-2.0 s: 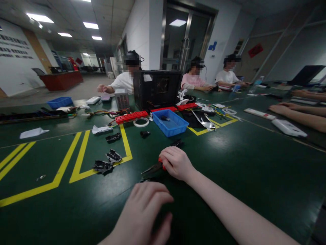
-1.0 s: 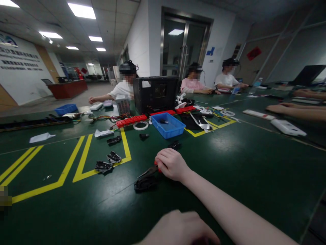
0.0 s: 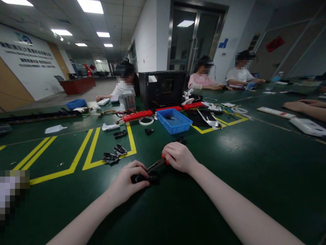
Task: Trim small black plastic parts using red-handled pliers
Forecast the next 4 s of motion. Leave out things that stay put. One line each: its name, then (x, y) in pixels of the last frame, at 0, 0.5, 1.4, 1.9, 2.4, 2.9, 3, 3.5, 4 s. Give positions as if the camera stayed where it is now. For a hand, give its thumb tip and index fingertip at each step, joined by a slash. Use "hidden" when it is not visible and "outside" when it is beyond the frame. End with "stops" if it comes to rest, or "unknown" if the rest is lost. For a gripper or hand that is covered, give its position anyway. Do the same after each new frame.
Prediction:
right hand: (164, 153)/(163, 157) (161, 157)/(162, 161) (162, 154)/(164, 158) (162, 155)/(163, 159) (161, 155)/(163, 160) (161, 153)/(163, 158) (162, 153)/(162, 157) (159, 156)/(162, 160) (158, 157)/(162, 162)

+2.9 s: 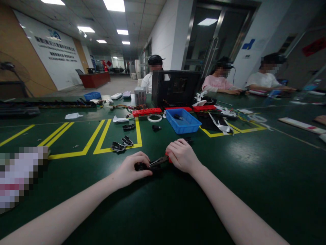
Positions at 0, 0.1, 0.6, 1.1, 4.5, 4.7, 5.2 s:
right hand: (167, 149)/(168, 154) (167, 149)/(167, 154) (164, 152)/(166, 156) (163, 152)/(167, 158) (172, 138)/(170, 140) (170, 167)/(165, 151) (175, 166)/(168, 150)

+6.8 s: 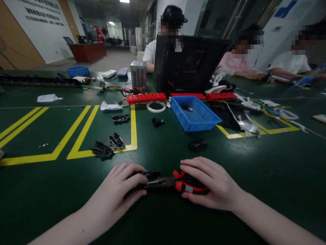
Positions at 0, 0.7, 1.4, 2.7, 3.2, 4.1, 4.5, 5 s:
small black plastic part: (148, 179) (148, 182) (146, 184) (143, 183) stops
left hand: (142, 187)/(149, 185) (142, 189)/(149, 187) (142, 194)/(149, 188) (144, 188)/(147, 186) (145, 191)/(147, 187) (144, 193)/(147, 188) stops
right hand: (184, 192)/(179, 167) (184, 188)/(179, 170) (183, 191)/(179, 173) (182, 182)/(177, 165) (182, 186)/(176, 170) (182, 182)/(179, 167) (181, 182)/(177, 168) (180, 186)/(177, 170)

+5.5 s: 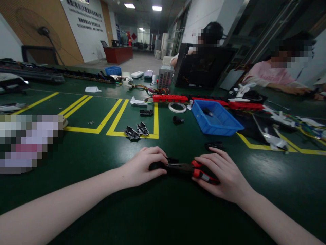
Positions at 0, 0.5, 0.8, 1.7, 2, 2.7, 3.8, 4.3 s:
right hand: (196, 176)/(195, 160) (195, 175)/(193, 162) (196, 173)/(195, 159) (196, 175)/(192, 161) (196, 173)/(194, 158) (203, 167)/(196, 159) (200, 173)/(196, 163) (195, 171)/(198, 157)

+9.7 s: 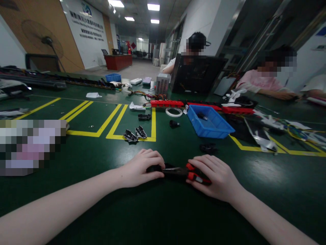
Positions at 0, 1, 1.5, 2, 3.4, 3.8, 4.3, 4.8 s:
right hand: (190, 178)/(188, 163) (189, 178)/(187, 162) (189, 178)/(188, 162) (188, 177)/(185, 161) (191, 173)/(189, 161) (188, 176)/(188, 160) (189, 175)/(187, 155) (191, 171)/(189, 158)

